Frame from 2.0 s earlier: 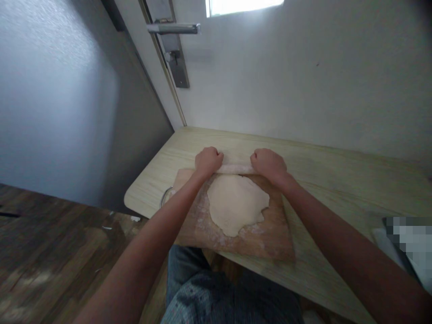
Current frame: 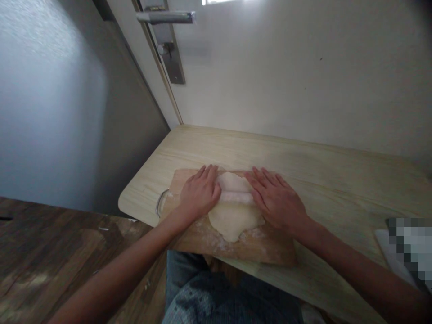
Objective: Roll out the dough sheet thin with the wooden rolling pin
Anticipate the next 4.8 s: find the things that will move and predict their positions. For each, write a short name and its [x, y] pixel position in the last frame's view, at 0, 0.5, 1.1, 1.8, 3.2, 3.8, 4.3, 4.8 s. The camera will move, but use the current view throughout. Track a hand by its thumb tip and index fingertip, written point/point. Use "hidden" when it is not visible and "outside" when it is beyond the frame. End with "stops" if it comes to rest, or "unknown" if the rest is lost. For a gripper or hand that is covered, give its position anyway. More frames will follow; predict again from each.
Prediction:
wooden rolling pin: [236, 197] [235, 187] [237, 179] [243, 171] [266, 159] [259, 166] stops
dough sheet: [235, 206] [235, 206] [235, 206] [241, 205] [231, 198] [235, 186] [232, 190] [229, 198]
wooden cutting board: [229, 214] [229, 214] [229, 214] [229, 214] [234, 208] [234, 201] [230, 200] [230, 201]
left hand: [217, 184]/[216, 168] [215, 169]/[212, 162] [180, 216]/[180, 208] [229, 204]/[222, 204] [236, 230]/[234, 200] [247, 213]/[247, 190] [236, 185]/[233, 168] [225, 184]/[227, 169]
right hand: [253, 192]/[245, 175] [254, 176]/[251, 171] [259, 196]/[263, 192] [267, 192]/[268, 190] [282, 183]/[281, 184] [277, 187]/[279, 185] [277, 184]/[277, 184] [279, 183]/[277, 183]

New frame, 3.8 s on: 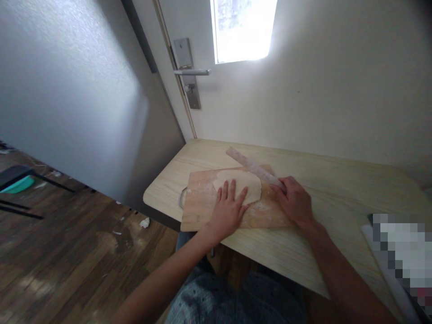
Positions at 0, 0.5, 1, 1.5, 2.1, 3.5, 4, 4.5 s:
wooden rolling pin: [257, 169] [255, 169] [256, 166] [250, 172] [239, 193] [245, 197] [246, 187] [244, 174]
dough sheet: [238, 186] [236, 191] [234, 196] [240, 190] [240, 184] stops
left hand: [246, 207]/[247, 189] [239, 185]/[236, 172] [229, 182]/[231, 172] [214, 174]/[213, 175] [220, 182]/[221, 177] [228, 193]/[227, 181] [234, 174]/[229, 167] [233, 155]/[227, 162]
right hand: [271, 185]/[275, 186] [271, 183]/[274, 185] [272, 181]/[273, 185] [267, 187]/[271, 186] [259, 191]/[260, 179] [264, 195]/[260, 183] [260, 175]/[258, 164] [260, 158]/[260, 154]

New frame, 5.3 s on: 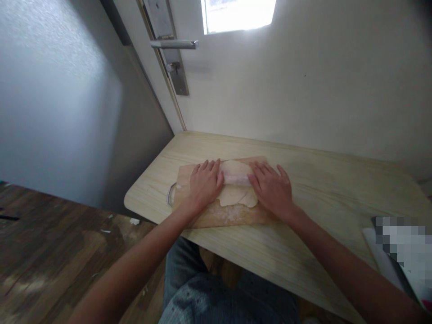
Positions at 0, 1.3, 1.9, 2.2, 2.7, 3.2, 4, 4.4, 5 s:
wooden rolling pin: [236, 180] [237, 163] [235, 166] [234, 170] [234, 177] [235, 169] [235, 164] [235, 167] [233, 169]
left hand: [221, 172]/[219, 160] [218, 139]/[216, 144] [217, 151]/[213, 152] [216, 160]/[214, 162] [215, 170]/[214, 172] [217, 158]/[215, 148] [217, 150]/[214, 154] [216, 154]/[213, 158] [216, 161]/[211, 165]
right hand: [250, 175]/[249, 164] [249, 138]/[252, 140] [248, 151]/[251, 153] [247, 161]/[250, 155] [251, 171]/[248, 160] [252, 157]/[250, 149] [251, 151]/[251, 151] [251, 154]/[251, 157] [249, 159]/[249, 161]

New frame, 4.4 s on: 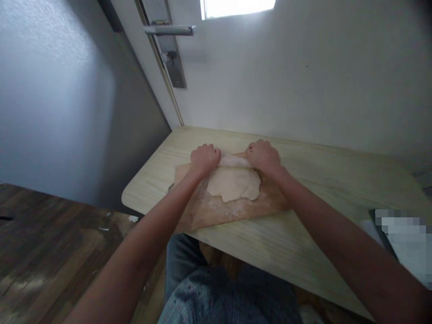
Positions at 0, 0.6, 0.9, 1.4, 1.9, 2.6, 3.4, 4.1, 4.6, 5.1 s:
wooden rolling pin: [234, 162] [233, 164] [232, 166] [232, 165] [233, 162] [232, 165] [234, 170] [233, 172] [232, 176] [233, 182]
left hand: [216, 149]/[212, 153] [215, 156]/[210, 160] [215, 158]/[210, 163] [215, 157]/[211, 161] [215, 150]/[209, 157] [216, 162]/[211, 166] [217, 158]/[215, 155] [219, 163]/[223, 157] [217, 170]/[220, 160] [218, 188]/[222, 170]
right hand: [251, 149]/[251, 152] [249, 154]/[248, 157] [247, 156]/[247, 157] [247, 153]/[248, 155] [244, 145]/[248, 152] [248, 157]/[249, 160] [247, 160]/[244, 157] [243, 165]/[233, 158] [245, 171]/[237, 159] [243, 192]/[241, 170]

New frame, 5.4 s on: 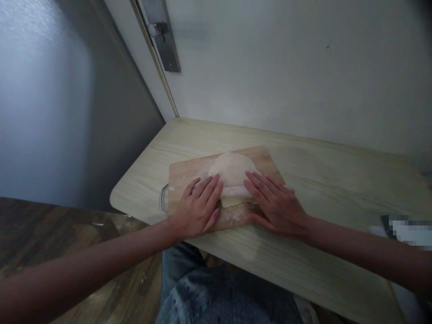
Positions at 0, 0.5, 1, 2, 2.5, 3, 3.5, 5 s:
wooden rolling pin: [235, 191] [236, 193] [235, 173] [235, 181] [235, 186] [233, 193] [233, 200] [230, 165]
left hand: [218, 209]/[223, 183] [216, 214]/[223, 190] [218, 167]/[221, 155] [219, 184]/[219, 161] [221, 197]/[216, 168] [222, 214]/[217, 176] [220, 227]/[215, 193] [210, 137]/[204, 150]
right hand: [247, 213]/[242, 183] [260, 209]/[248, 186] [251, 172]/[240, 159] [261, 194]/[248, 163] [266, 202]/[249, 170] [262, 227]/[246, 191] [262, 233]/[249, 199] [244, 143]/[246, 150]

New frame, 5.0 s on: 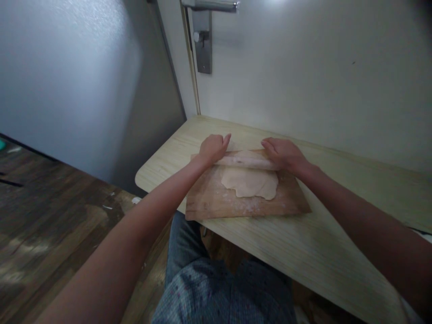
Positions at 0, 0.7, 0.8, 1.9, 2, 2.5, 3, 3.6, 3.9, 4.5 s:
wooden rolling pin: [246, 162] [247, 183] [248, 180] [245, 160] [246, 160] [247, 164] [248, 178] [246, 168] [247, 164] [246, 158]
left hand: [231, 133]/[222, 146] [231, 179]/[227, 161] [233, 174]/[228, 157] [228, 138]/[222, 142] [227, 140]/[221, 143] [226, 150]/[221, 155] [230, 174]/[226, 170] [232, 154]/[230, 150] [232, 148]/[229, 149] [225, 141]/[222, 143]
right hand: [262, 142]/[262, 150] [265, 182]/[262, 167] [265, 178]/[262, 163] [264, 142]/[266, 145] [265, 143]/[267, 146] [268, 153]/[266, 156] [267, 180]/[265, 165] [261, 162]/[258, 149] [257, 155]/[253, 145] [262, 137]/[260, 146]

